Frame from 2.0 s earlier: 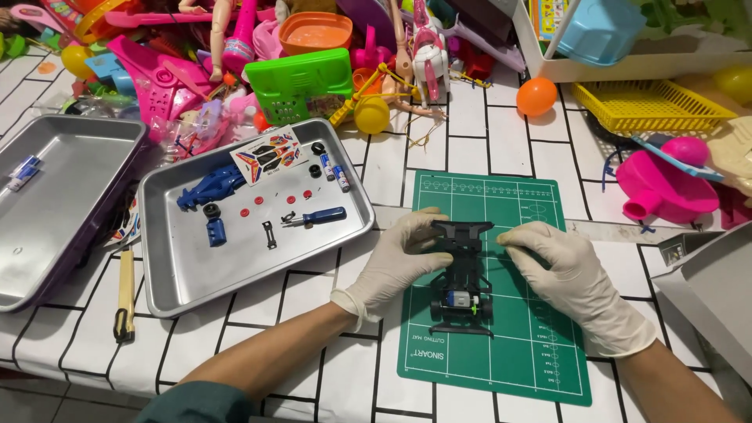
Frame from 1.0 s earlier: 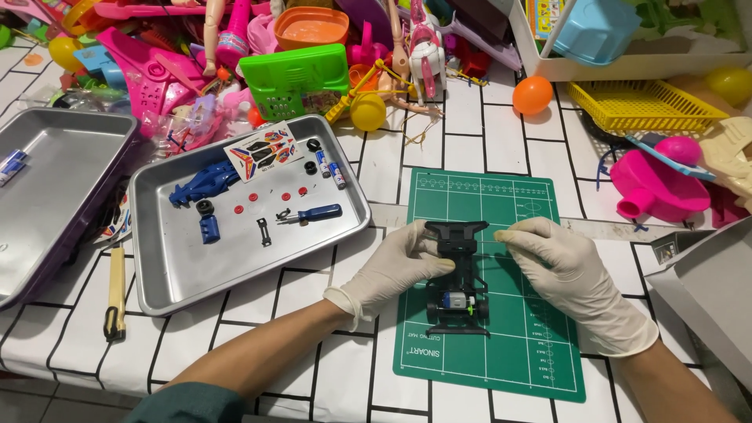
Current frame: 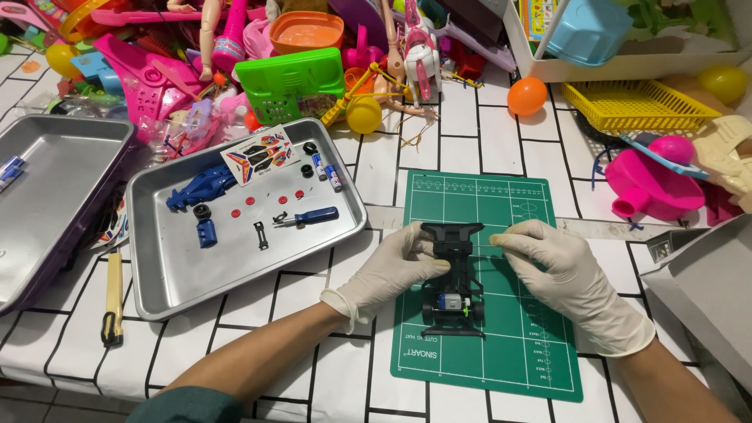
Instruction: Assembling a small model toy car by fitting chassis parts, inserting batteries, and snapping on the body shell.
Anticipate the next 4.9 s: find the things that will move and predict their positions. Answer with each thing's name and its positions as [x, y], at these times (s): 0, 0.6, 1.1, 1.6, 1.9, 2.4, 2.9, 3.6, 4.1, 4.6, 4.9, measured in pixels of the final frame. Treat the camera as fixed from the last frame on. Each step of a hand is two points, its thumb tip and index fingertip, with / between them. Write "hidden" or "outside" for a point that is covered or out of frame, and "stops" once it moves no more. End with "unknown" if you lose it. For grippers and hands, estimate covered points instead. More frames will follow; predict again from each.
left hand: [456, 272]/[451, 244] [451, 266]/[448, 240] [457, 270]/[455, 242] [447, 265]/[453, 241] [447, 265]/[452, 246] [444, 255]/[441, 253] [449, 258]/[450, 246] [449, 264]/[453, 249] [452, 266]/[456, 250] [450, 267]/[452, 248] [448, 255]/[449, 239]
right hand: [504, 241]/[494, 239] [511, 243]/[502, 240] [512, 246]/[501, 247] [517, 249]/[500, 240] [518, 248]/[499, 239] [494, 260]/[489, 241] [487, 265]/[483, 232] [483, 264]/[483, 236] stops

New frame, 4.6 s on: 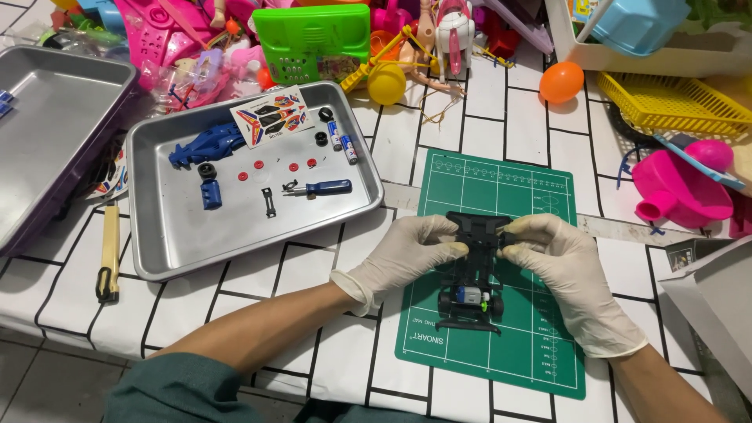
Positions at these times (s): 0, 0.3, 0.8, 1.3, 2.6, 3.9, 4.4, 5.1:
black toy car chassis with motor: [474, 271] [475, 269] [476, 271] [477, 276] [490, 271] [486, 276] stops
black wheel on metal axle: [509, 240] [510, 238] [509, 241] hidden hidden hidden hidden [522, 250]
small black wheel hub: [321, 139] [321, 139] [321, 139] [321, 139] [327, 148] [458, 234] [461, 236] [461, 243]
left hand: [466, 254]/[469, 235] [466, 242]/[467, 225] [459, 238]/[458, 234] [462, 240]/[459, 240] [323, 154]/[330, 131] [457, 245]/[462, 225] [459, 247]/[464, 227] [455, 245]/[461, 236]
right hand: [499, 251]/[507, 221] [500, 252]/[509, 224] [505, 255]/[502, 216] [502, 256]/[498, 223] [514, 246]/[511, 214] [511, 249]/[503, 220] [512, 250]/[505, 219] [531, 247]/[503, 225]

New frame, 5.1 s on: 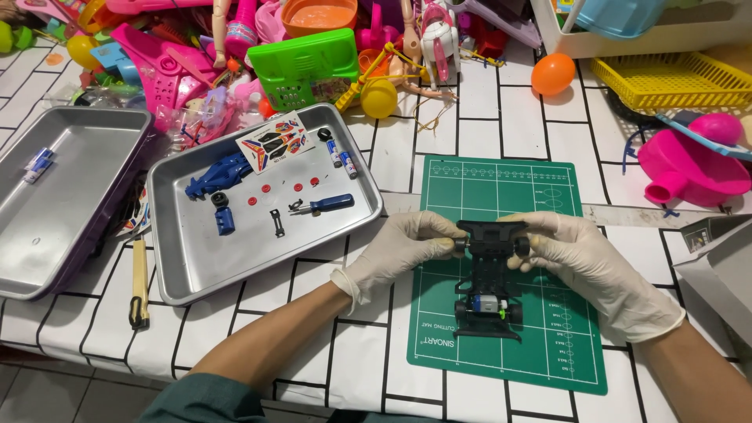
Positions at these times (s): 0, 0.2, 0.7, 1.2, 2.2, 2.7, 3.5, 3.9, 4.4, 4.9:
black wheel on metal axle: [522, 246] [519, 247] [520, 252] [513, 254] [511, 257] [512, 258] [513, 259] [515, 252] [517, 250] [515, 259]
right hand: [529, 241]/[502, 223] [525, 245]/[497, 226] [520, 255]/[500, 237] [510, 255]/[500, 248] [504, 257]/[500, 252] [503, 260]/[500, 252] [506, 260]/[503, 252] [504, 252]/[501, 238] [506, 253]/[501, 239] [505, 264]/[503, 252]

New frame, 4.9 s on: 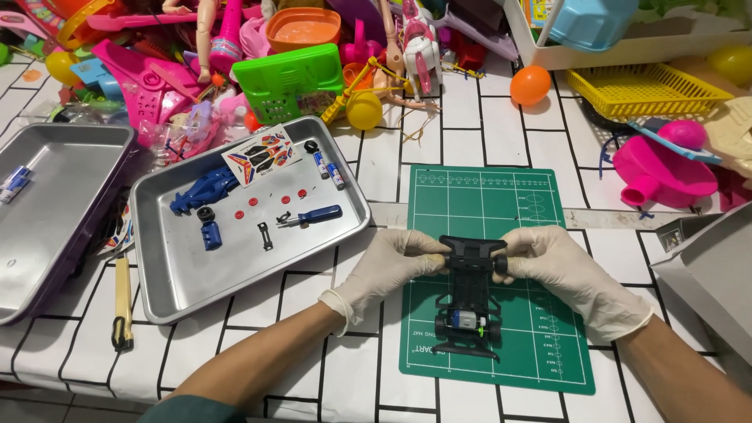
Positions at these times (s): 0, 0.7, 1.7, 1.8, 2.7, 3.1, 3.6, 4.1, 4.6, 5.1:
small black wheel hub: [448, 261] [447, 258] [444, 253] [444, 254] hidden hidden hidden [452, 254] [455, 253] [455, 245]
black rubber tire: [310, 146] [310, 146] [310, 146] [310, 146] [310, 146] [310, 146] [310, 146] [310, 146] [313, 141] [431, 239]
left hand: [447, 263]/[446, 246] [447, 262]/[447, 247] [447, 266]/[448, 252] [447, 266]/[446, 251] [448, 262]/[453, 256] [447, 260]/[452, 260] [448, 262]/[447, 253] [296, 126]/[312, 125] [315, 145]/[317, 139] [425, 235]/[445, 231]
right hand: [491, 269]/[489, 258] [487, 273]/[487, 262] [500, 268]/[487, 252] [501, 274]/[484, 254] [498, 271]/[490, 256] [498, 273]/[491, 255] [497, 269]/[489, 254] [498, 264]/[488, 247] [501, 251]/[492, 247] [502, 245]/[490, 239]

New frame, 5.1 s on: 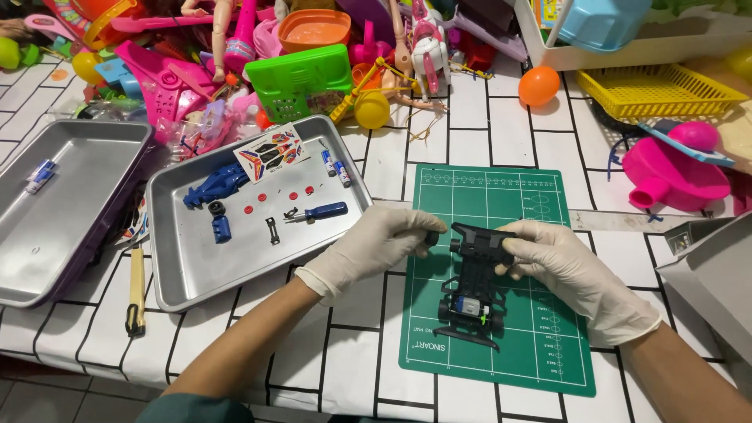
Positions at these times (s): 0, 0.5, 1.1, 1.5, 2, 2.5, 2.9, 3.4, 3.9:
black rubber tire: [431, 237] [435, 243] [441, 246] [445, 251] [446, 254] stops
left hand: [425, 233]/[446, 230] [436, 257]/[439, 236] [437, 253]/[443, 240] [437, 257]/[442, 241] [439, 261]/[443, 244] [442, 264]/[446, 247] [442, 260]/[443, 247] [443, 264]/[446, 250] [442, 267]/[444, 250]
right hand: [503, 244]/[491, 239] [505, 252]/[487, 236] [502, 259]/[480, 232] [502, 266]/[487, 245] stops

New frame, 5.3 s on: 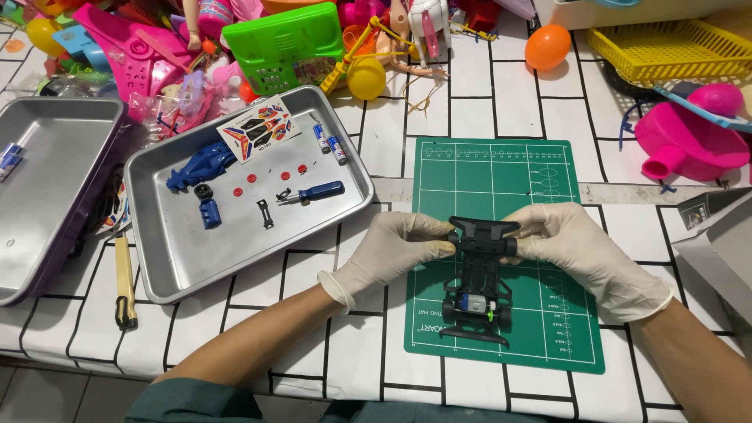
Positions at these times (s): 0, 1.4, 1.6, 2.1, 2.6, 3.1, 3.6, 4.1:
left hand: [451, 251]/[452, 231] [450, 251]/[452, 234] [452, 251]/[454, 232] [448, 244]/[454, 234] [448, 259]/[450, 248] [446, 244]/[452, 227] [446, 244]/[453, 232] [445, 243]/[447, 227]

